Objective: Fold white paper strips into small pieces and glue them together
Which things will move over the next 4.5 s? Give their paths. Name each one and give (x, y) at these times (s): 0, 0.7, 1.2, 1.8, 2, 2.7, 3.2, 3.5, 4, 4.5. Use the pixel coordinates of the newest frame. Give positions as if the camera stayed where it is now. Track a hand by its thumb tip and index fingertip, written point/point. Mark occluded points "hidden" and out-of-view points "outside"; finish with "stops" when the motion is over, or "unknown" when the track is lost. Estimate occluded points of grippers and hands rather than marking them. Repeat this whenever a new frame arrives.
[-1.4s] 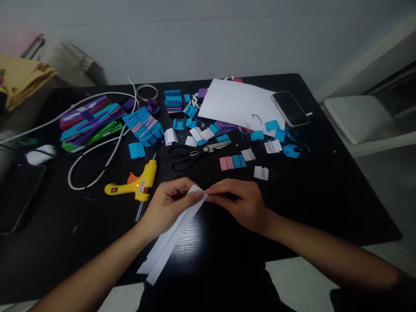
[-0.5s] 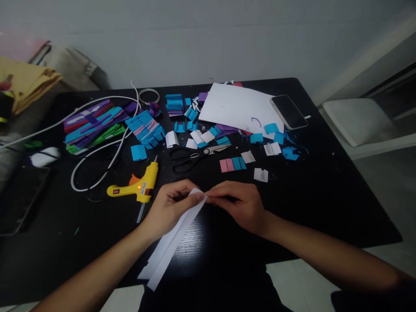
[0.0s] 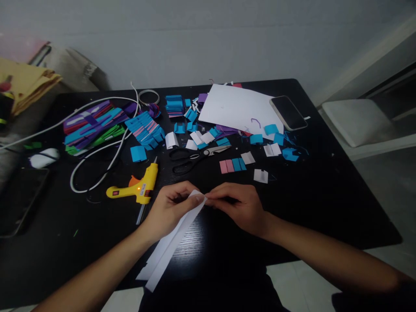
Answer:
long white paper strip: (174, 239) (175, 240) (178, 241) (179, 233) (179, 229) (179, 222) (179, 224) (183, 215) stops
right hand: (207, 203)/(206, 200) (204, 199)/(207, 201) (206, 198)/(207, 201) (207, 194)/(209, 198) (205, 196)/(207, 199) (207, 190)/(209, 195) (206, 193)/(207, 194) (207, 191)/(210, 192) stops

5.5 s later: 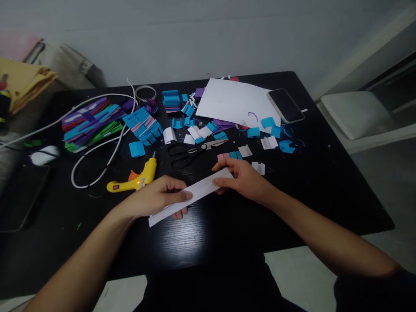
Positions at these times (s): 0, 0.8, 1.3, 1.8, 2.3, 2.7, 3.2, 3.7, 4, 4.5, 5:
long white paper strip: (191, 194) (199, 189) stops
left hand: (197, 197)/(189, 207) (191, 213)/(202, 196) (198, 216)/(204, 196) (198, 217)/(203, 196) (199, 216)/(203, 197) (198, 217)/(204, 197) (198, 217)/(204, 197) (195, 218)/(201, 197) (192, 220)/(197, 198) (190, 220)/(193, 198) (178, 223)/(178, 199)
right hand: (211, 181)/(214, 171) (217, 199)/(205, 196) (212, 193)/(207, 194) (214, 195)/(209, 195) (228, 203)/(221, 188) (225, 209)/(215, 194) (220, 214)/(216, 195) (223, 211)/(217, 195) stops

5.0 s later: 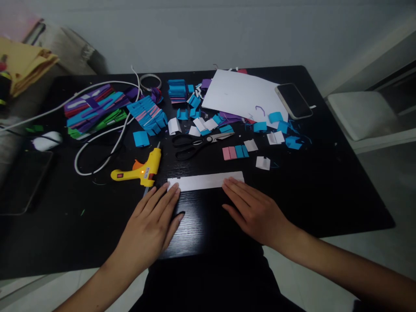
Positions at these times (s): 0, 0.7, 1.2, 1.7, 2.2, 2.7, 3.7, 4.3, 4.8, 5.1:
long white paper strip: (205, 182) (206, 181) (205, 181) (205, 182) (206, 180) (204, 181) (193, 209) (202, 201) (198, 210) (200, 212)
left hand: (182, 213)/(182, 190) (180, 211)/(175, 189) (222, 214)/(219, 188) (186, 215)/(182, 187) (184, 214)/(181, 190) (185, 214)/(181, 189) (173, 187)/(167, 187) (201, 161)/(195, 166) (199, 164)/(199, 180) (207, 170)/(206, 181)
right hand: (228, 202)/(222, 187) (227, 202)/(221, 187) (228, 201)/(221, 187) (228, 202)/(221, 187) (188, 214)/(183, 194) (234, 199)/(228, 182) (231, 210)/(231, 217) (198, 187)/(202, 183) (210, 172)/(213, 173) (210, 171)/(212, 172)

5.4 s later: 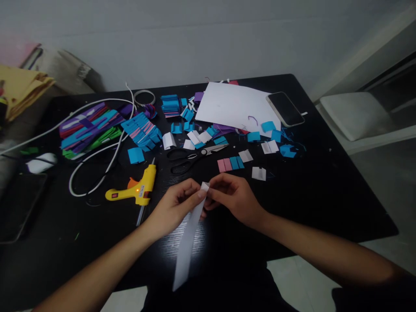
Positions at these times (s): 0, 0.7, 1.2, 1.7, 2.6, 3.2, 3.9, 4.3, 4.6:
long white paper strip: (189, 233) (173, 231) (174, 228) (173, 232) (174, 231) (176, 233) (178, 233) (176, 233) (177, 221)
left hand: (209, 190)/(204, 201) (205, 193)/(200, 202) (205, 193)/(197, 201) (203, 191)/(200, 199) (201, 192)/(199, 196) (199, 190)/(197, 197) (205, 194)/(203, 199) (206, 195)/(201, 201) (203, 191)/(198, 199)
right hand: (203, 193)/(207, 189) (204, 189)/(204, 192) (205, 188)/(203, 192) (205, 189)/(204, 194) (203, 194)/(202, 198) (205, 194)/(204, 198) (204, 196)/(204, 193) (204, 197)/(203, 192) (208, 186)/(206, 179)

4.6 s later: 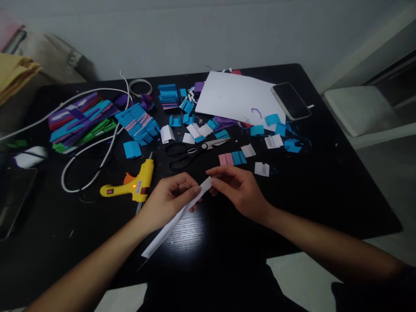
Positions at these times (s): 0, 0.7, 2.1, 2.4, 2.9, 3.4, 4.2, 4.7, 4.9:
long white paper strip: (176, 218) (185, 197) (189, 201) (190, 203) (185, 202) (190, 192) (203, 207) (203, 203) (205, 208)
left hand: (203, 187)/(198, 195) (199, 187)/(195, 193) (203, 192)/(204, 195) (204, 193)/(205, 196) (198, 191)/(198, 195) (198, 188)/(195, 193) (200, 205)/(198, 210) (194, 203)/(192, 208) (196, 207)/(196, 210)
right hand: (208, 182)/(206, 175) (213, 173)/(215, 172) (205, 189)/(208, 184) (203, 193)/(206, 191) (206, 185)/(210, 185) (210, 179)/(214, 178) (211, 207)/(212, 208) (208, 202)/(212, 204) (206, 211)/(207, 214)

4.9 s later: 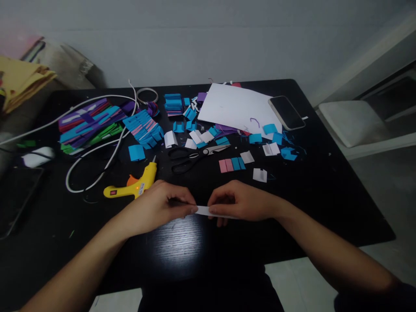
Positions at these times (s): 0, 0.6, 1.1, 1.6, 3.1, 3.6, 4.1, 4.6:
long white paper strip: (205, 211) (213, 205) (220, 207) (223, 212) (209, 232) (204, 228) (203, 231) (195, 225)
left hand: (197, 210)/(197, 213) (193, 194)/(192, 198) (197, 184)/(195, 182) (197, 186)/(201, 180) (207, 193)/(203, 187) (210, 198)/(204, 187) (211, 197)/(209, 193) (206, 194)/(205, 191)
right hand: (206, 213)/(207, 217) (203, 205)/(208, 211) (200, 196)/(201, 201) (201, 194)/(199, 199) (204, 188)/(207, 189) (204, 187)/(209, 186) (206, 184)/(210, 186) (208, 180)/(210, 184)

